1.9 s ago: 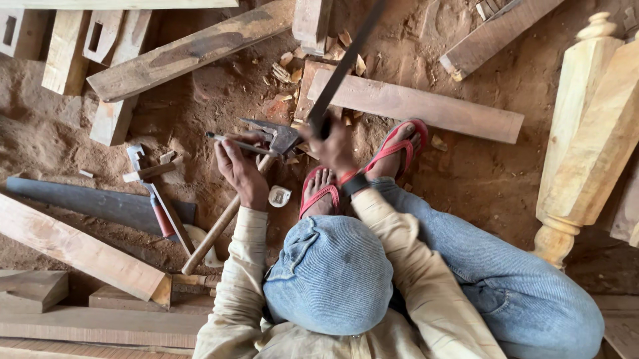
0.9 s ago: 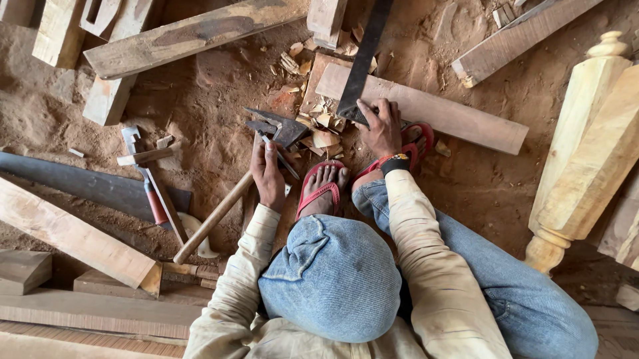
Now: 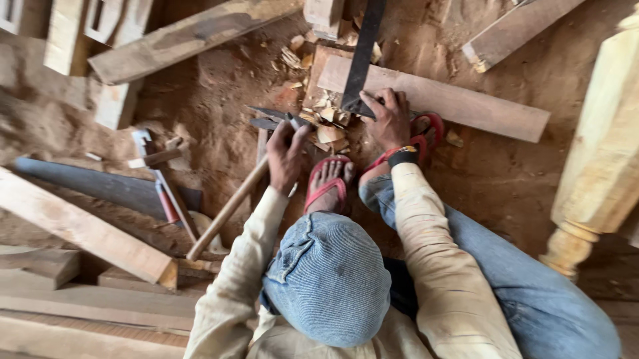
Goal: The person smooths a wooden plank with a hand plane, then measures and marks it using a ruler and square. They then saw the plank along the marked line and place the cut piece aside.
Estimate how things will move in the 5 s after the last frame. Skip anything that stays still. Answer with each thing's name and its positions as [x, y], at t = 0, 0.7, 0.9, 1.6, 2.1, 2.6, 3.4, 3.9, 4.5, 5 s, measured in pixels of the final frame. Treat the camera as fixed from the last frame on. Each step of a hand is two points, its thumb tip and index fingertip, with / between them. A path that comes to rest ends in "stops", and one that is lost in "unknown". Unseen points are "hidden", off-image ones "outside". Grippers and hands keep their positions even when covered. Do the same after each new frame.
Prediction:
reddish-brown wooden plank: [433, 100] [433, 100] [433, 100] [433, 100] [433, 100] [433, 100] [432, 99] [438, 95] [446, 98] [458, 100]
dark metal try square: [362, 58] [359, 59] [359, 60] [361, 54] [364, 46] [363, 50] [504, 31] outside [365, 119] [371, 127]
thin grey-blue pencil: [296, 125] hidden hidden hidden hidden [298, 71] [319, 62] [321, 63] [319, 63] [332, 70]
left hand: [306, 127]/[303, 132] [345, 72]/[345, 63] [338, 92]/[338, 84] [332, 103]/[334, 96] [346, 68]/[348, 54] [310, 94]/[314, 77] [339, 92]/[327, 64] [335, 85]/[327, 70] [332, 84]/[326, 71] [341, 90]/[336, 81]
right hand: [364, 116]/[361, 91] [360, 117]/[357, 90] [360, 118]/[357, 89] [359, 117]/[357, 88] [360, 115]/[357, 86] [362, 111]/[362, 88] [469, 53]/[512, 30] [581, 29]/[586, 16] [387, 61]/[390, 61] [386, 75]/[387, 61]

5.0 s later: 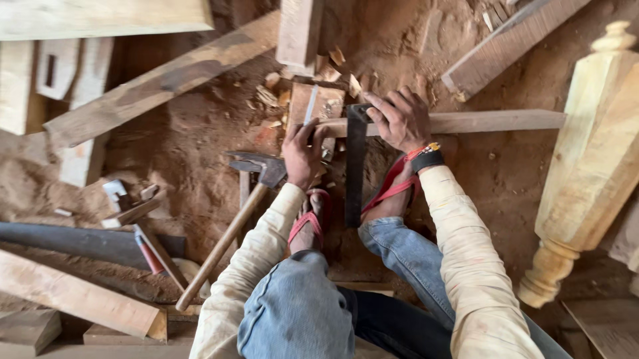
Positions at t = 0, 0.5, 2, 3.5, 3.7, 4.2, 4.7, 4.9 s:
reddish-brown wooden plank: [439, 123] [439, 131] [438, 133] [443, 123] [442, 123] [443, 122] [446, 111] [442, 106]
dark metal try square: [355, 160] [357, 164] [353, 163] [349, 162] [349, 161] [350, 161] [350, 154] [351, 146]
thin grey-blue pencil: [310, 106] [313, 118] [312, 117] [335, 153] [329, 150] [332, 151] [330, 86] [332, 78]
left hand: [321, 126]/[315, 116] [324, 144]/[317, 130] [326, 146]/[316, 130] [330, 168]/[331, 156] [326, 160]/[326, 147] [322, 166]/[324, 154] [335, 119]/[332, 101] [337, 112]/[334, 97]
right hand: [367, 108]/[367, 92] [365, 143]/[373, 116] [362, 143]/[367, 113] [353, 129]/[360, 99] [354, 126]/[361, 98] [355, 124]/[360, 95] [354, 101]/[360, 82] [355, 91]/[362, 79]

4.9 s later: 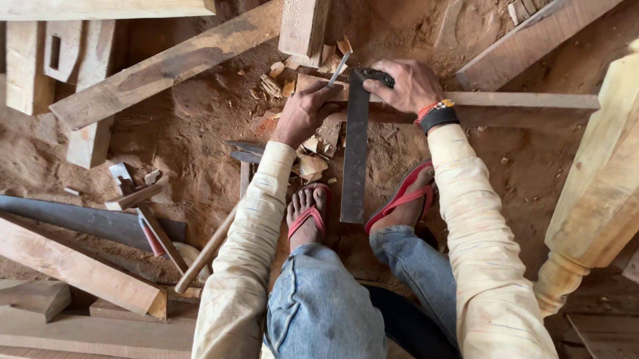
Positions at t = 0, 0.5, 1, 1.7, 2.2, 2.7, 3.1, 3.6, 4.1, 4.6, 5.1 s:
reddish-brown wooden plank: [455, 104] [453, 120] [453, 118] [450, 123] [448, 127] [449, 125] [447, 127] [449, 128] stops
dark metal try square: [355, 142] [358, 83] [364, 91] [354, 122] [354, 122] [356, 118] [356, 120] [355, 118] [354, 116] [354, 115] [358, 110]
thin grey-blue pencil: [338, 70] [343, 63] [325, 77] [318, 93] [319, 94] [327, 111] [331, 110] [337, 127] [331, 133] [334, 156] [298, 129]
left hand: [342, 106]/[340, 90] [341, 105]/[341, 86] [345, 139]/[330, 110] [337, 151]/[329, 131] [328, 142]/[319, 136] [336, 142]/[335, 131] [342, 141]/[339, 129] [347, 152]/[347, 139] [344, 154]/[343, 139] [345, 172]/[347, 160] [313, 152]/[303, 157]
right hand: [362, 85]/[372, 72] [378, 92]/[391, 66] [370, 115]/[375, 98] [366, 133]/[376, 110] [367, 134]/[376, 112] [364, 133]/[372, 110] [365, 134]/[374, 111] [366, 135]/[376, 112] [367, 135]/[376, 111] [366, 134]/[376, 110] [362, 122]/[375, 102]

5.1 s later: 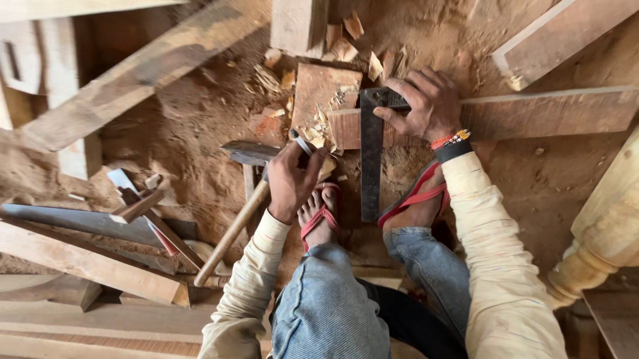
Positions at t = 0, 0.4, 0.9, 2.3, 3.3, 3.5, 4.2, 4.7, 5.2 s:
reddish-brown wooden plank: [481, 117] [484, 129] [484, 129] [479, 132] [549, 131] [436, 102] [406, 136] [411, 125] [398, 117]
dark metal try square: [371, 150] [349, 165] [257, 169] [209, 237] stops
thin grey-blue pencil: [302, 143] [224, 104] stops
wooden marking gauge: [139, 206] [139, 206] [139, 206] [136, 209] [140, 225] [166, 229] [337, 233] [339, 219] [341, 237]
left hand: [320, 152]/[310, 157] [250, 158]/[248, 146] outside [153, 184]/[127, 195] [160, 195]/[129, 192] [196, 185]/[133, 201] [327, 216]/[304, 159] [328, 196]/[313, 161] [344, 219]/[326, 169]
right hand: [375, 112]/[391, 85] [397, 69]/[416, 54] [339, 83]/[350, 73] [379, 121]/[385, 105] [433, 158]/[404, 125] [384, 145]/[368, 120] [370, 148]/[331, 137] [366, 145]/[325, 136] [359, 143]/[327, 135]

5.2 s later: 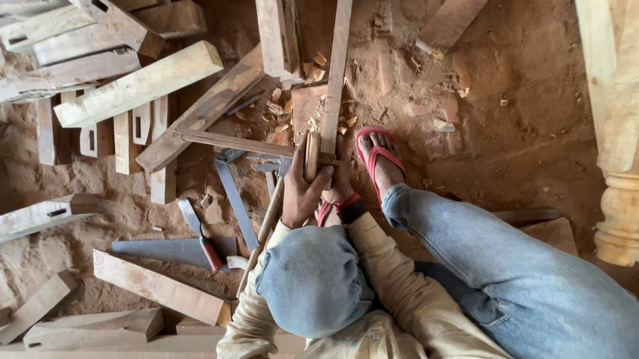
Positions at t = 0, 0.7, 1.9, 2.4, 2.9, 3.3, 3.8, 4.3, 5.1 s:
reddish-brown wooden plank: [336, 75] [332, 92] [335, 86] [354, 97] [344, 123] [345, 112] [341, 117] [327, 99] [431, 20]
wooden marking gauge: [312, 156] [304, 167] [312, 141] [333, 117] [329, 100] [326, 151] [316, 176] [291, 73] [324, 89]
left hand: [329, 170]/[307, 132] [319, 173]/[302, 145] [326, 154]/[309, 128] [347, 129]/[322, 102] [347, 107]/[327, 87] [341, 159]/[319, 136] [333, 183]/[311, 158] [324, 78]/[277, 54] [353, 116]/[310, 66]
right hand: [343, 132]/[317, 130] [335, 136]/[313, 139] [339, 133]/[320, 122] [354, 119]/[336, 111] [353, 117]/[326, 111] [350, 113]/[324, 116] [353, 115]/[329, 114] [338, 133]/[313, 142] outside

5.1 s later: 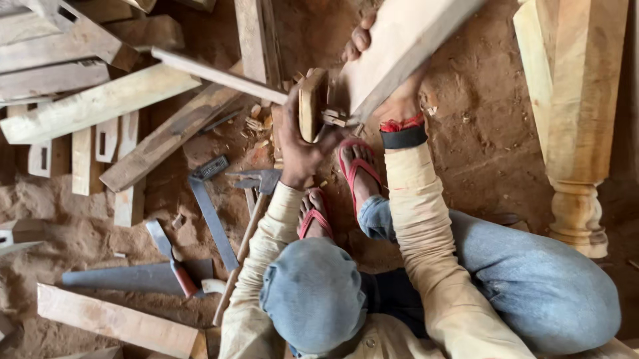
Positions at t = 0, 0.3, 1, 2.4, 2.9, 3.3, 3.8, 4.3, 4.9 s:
reddish-brown wooden plank: [409, 45] [339, 158] [331, 171] [332, 167] [333, 182] [331, 164] [331, 175] [330, 167] [327, 167]
wooden marking gauge: [313, 105] [283, 127] [301, 102] [318, 71] [322, 82] [314, 57] [317, 69] [311, 56] [310, 65]
left hand: [341, 130]/[299, 82] [299, 149]/[275, 116] [319, 100]/[291, 78] [335, 65]/[302, 42] [340, 78]/[305, 54] [327, 57]/[297, 22] [338, 71]/[305, 47] [330, 48]/[299, 23] [322, 64]/[296, 39]
right hand: [413, 17]/[367, 18] [350, 113]/[332, 130] [332, 150]/[327, 139] [324, 165]/[331, 153] [321, 162]/[331, 145] [322, 166]/[334, 146] [321, 169]/[331, 151] [320, 165]/[332, 139] [320, 171]/[329, 150]

